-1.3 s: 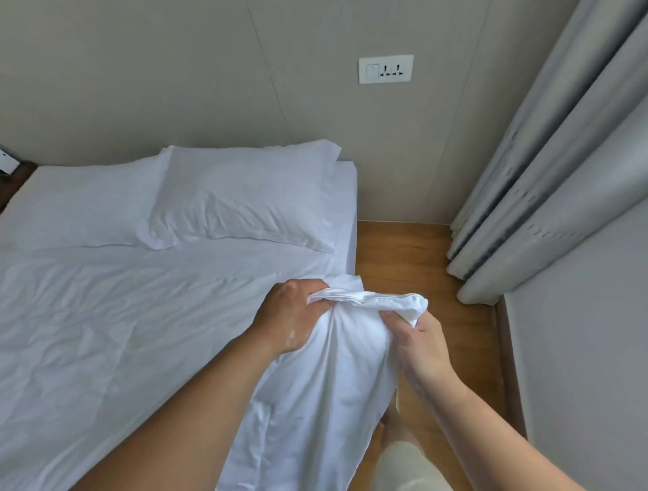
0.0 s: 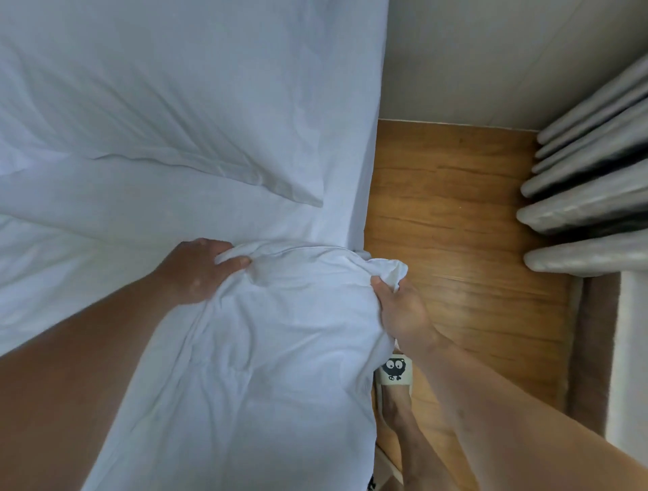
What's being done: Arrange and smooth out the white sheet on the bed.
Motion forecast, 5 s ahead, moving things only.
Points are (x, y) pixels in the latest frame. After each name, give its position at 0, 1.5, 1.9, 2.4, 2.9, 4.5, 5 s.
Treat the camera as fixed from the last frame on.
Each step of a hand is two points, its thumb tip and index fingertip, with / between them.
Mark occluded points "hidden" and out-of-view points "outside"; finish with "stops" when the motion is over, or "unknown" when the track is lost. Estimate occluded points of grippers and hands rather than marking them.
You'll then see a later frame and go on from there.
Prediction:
white quilt: (243, 364) (129, 402) (129, 402) (142, 448) (157, 402) outside outside
left hand: (251, 256)/(230, 270) outside outside outside outside unknown
right hand: (375, 273)/(372, 279) (286, 428)/(261, 375) outside outside outside outside outside

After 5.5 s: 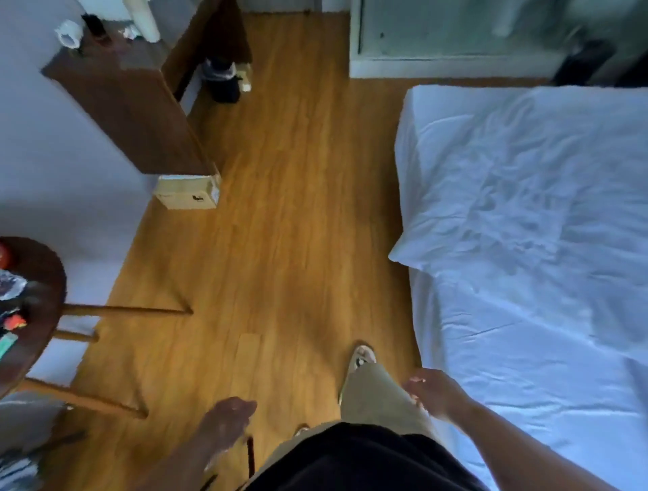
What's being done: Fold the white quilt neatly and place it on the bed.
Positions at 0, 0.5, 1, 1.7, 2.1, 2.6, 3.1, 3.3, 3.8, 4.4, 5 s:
white quilt: (547, 218) (547, 218) (547, 218) (482, 232) (560, 185) (624, 114) (643, 77) outside outside outside outside
left hand: (253, 408)/(245, 420) (343, 228)/(336, 236) (414, 177)/(405, 181) (411, 232)/(412, 234) (437, 186)/(438, 183) (476, 98)/(491, 99) (513, 39)/(523, 37) (540, 14)/(541, 20) outside outside outside
right hand: (405, 387)/(416, 401) (438, 274)/(438, 281) (445, 236)/(443, 245) (414, 243)/(419, 247) (440, 187)/(451, 192) (490, 92)/(495, 89) (538, 12)/(535, 26) (562, 3)/(553, 22) outside outside outside

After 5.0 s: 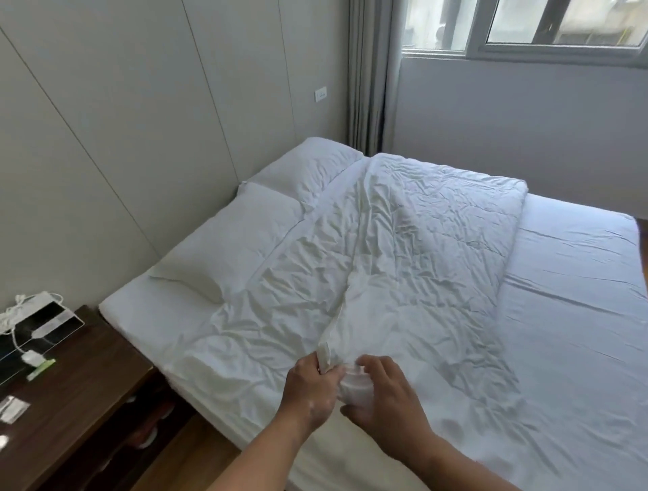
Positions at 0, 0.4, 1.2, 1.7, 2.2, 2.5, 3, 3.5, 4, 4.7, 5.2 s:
white quilt: (375, 289) (318, 272) (300, 262) (292, 309) (278, 325) (282, 296) (328, 281) (343, 280) (355, 256) (374, 240) (371, 230)
left hand: (341, 363)/(341, 365) (232, 305)/(229, 315) (154, 304)/(153, 307) (178, 333)/(175, 332) (178, 348)/(181, 345) (200, 315)/(205, 310) (277, 295)/(271, 295) (260, 275)/(255, 276) (310, 243)/(305, 242) (313, 220)/(307, 223) (337, 207)/(332, 209)
right hand: (350, 414)/(354, 373) (233, 356)/(235, 338) (155, 327)/(162, 313) (183, 350)/(189, 342) (179, 363)/(185, 358) (219, 315)/(222, 317) (274, 281)/(293, 278) (270, 260)/(274, 257) (309, 259)/(326, 253) (320, 235)/(334, 232) (327, 246)/(342, 240)

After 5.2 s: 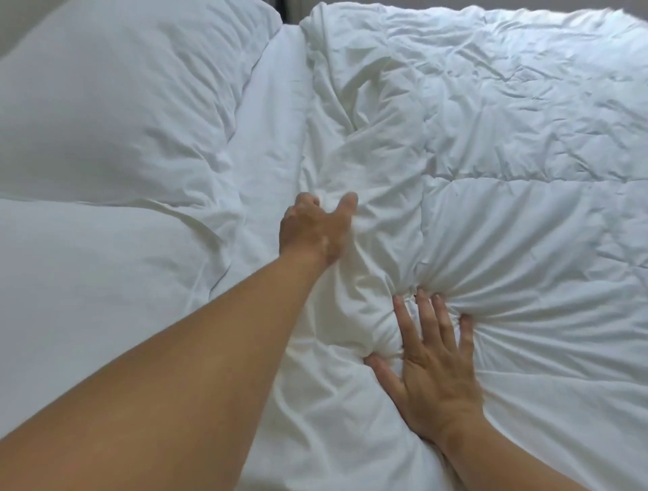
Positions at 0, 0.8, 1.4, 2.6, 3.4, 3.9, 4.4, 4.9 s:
white quilt: (466, 233) (485, 218) (497, 203) outside hidden hidden hidden hidden
left hand: (350, 195)/(317, 202) (316, 168)/(294, 152) (343, 111)/(344, 99) outside unknown
right hand: (370, 355)/(400, 301) (372, 359)/(399, 299) (371, 350)/(399, 294) outside unknown

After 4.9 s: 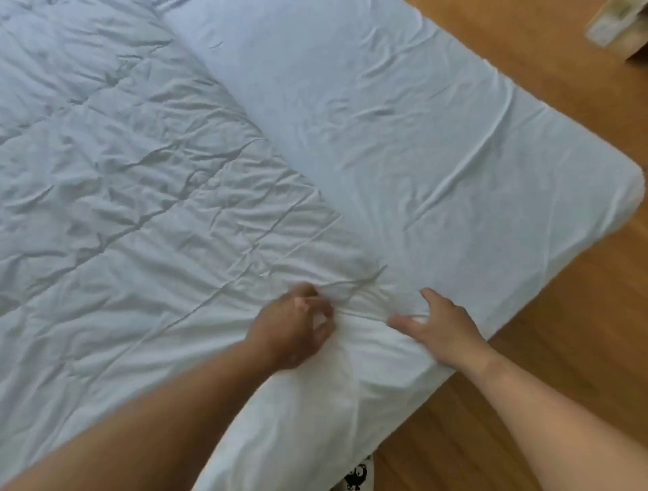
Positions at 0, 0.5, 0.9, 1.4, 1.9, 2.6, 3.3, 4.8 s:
white quilt: (162, 253) (148, 225) (60, 261) (48, 307) (34, 273) (36, 308) (65, 347) (27, 335)
left hand: (342, 327)/(337, 309) (341, 271)/(341, 246) (225, 329)/(229, 295) outside outside outside outside outside
right hand: (386, 318)/(414, 310) (388, 350)/(401, 340) (254, 474)/(276, 415) outside outside outside outside outside

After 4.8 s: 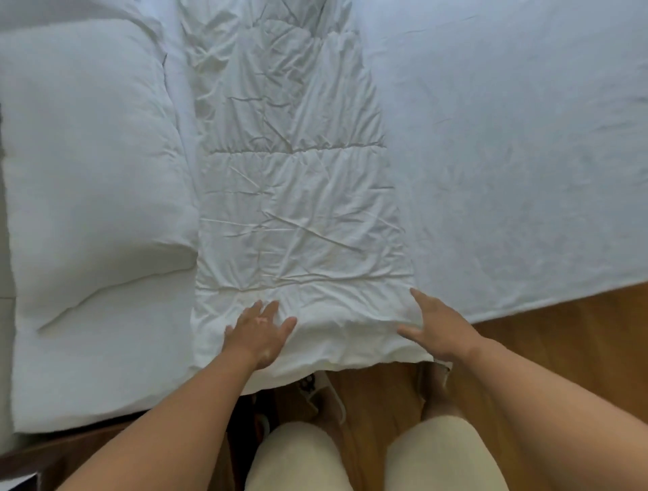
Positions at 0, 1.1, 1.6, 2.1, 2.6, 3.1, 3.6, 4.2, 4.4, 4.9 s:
left hand: (292, 317)/(273, 298) outside outside outside outside outside outside outside outside outside
right hand: (395, 325)/(414, 288) outside outside outside outside outside outside outside outside outside

